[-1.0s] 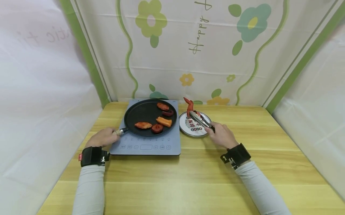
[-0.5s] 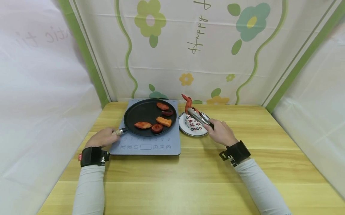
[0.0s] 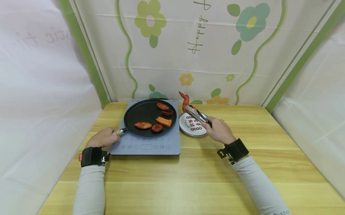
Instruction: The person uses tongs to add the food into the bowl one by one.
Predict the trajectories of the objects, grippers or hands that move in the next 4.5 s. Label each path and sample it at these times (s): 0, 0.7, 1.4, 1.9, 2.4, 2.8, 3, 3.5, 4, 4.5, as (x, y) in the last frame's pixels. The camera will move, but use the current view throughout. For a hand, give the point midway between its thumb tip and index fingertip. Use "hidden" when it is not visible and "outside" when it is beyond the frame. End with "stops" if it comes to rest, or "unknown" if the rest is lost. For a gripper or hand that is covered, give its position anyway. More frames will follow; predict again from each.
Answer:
metal tongs: (197, 115) (193, 113) (186, 113) (180, 114) (174, 113) (168, 114) (165, 113) (159, 114) (154, 115) (152, 114)
red whole chicken wing: (186, 104) (181, 102) (173, 102) (167, 105) (160, 105) (155, 106) (153, 106) (147, 107) (142, 110) (144, 113)
right hand: (204, 121) (198, 120) (191, 123) (188, 124) (181, 124) (174, 122) (172, 122) (164, 120) (159, 119) (159, 121)

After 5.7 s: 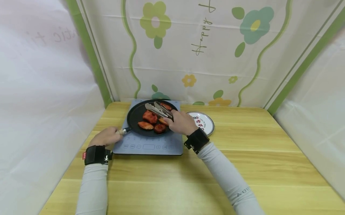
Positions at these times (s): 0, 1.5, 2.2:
metal tongs: (160, 111) (183, 120) (193, 121)
right hand: (167, 117) (189, 125) (199, 128)

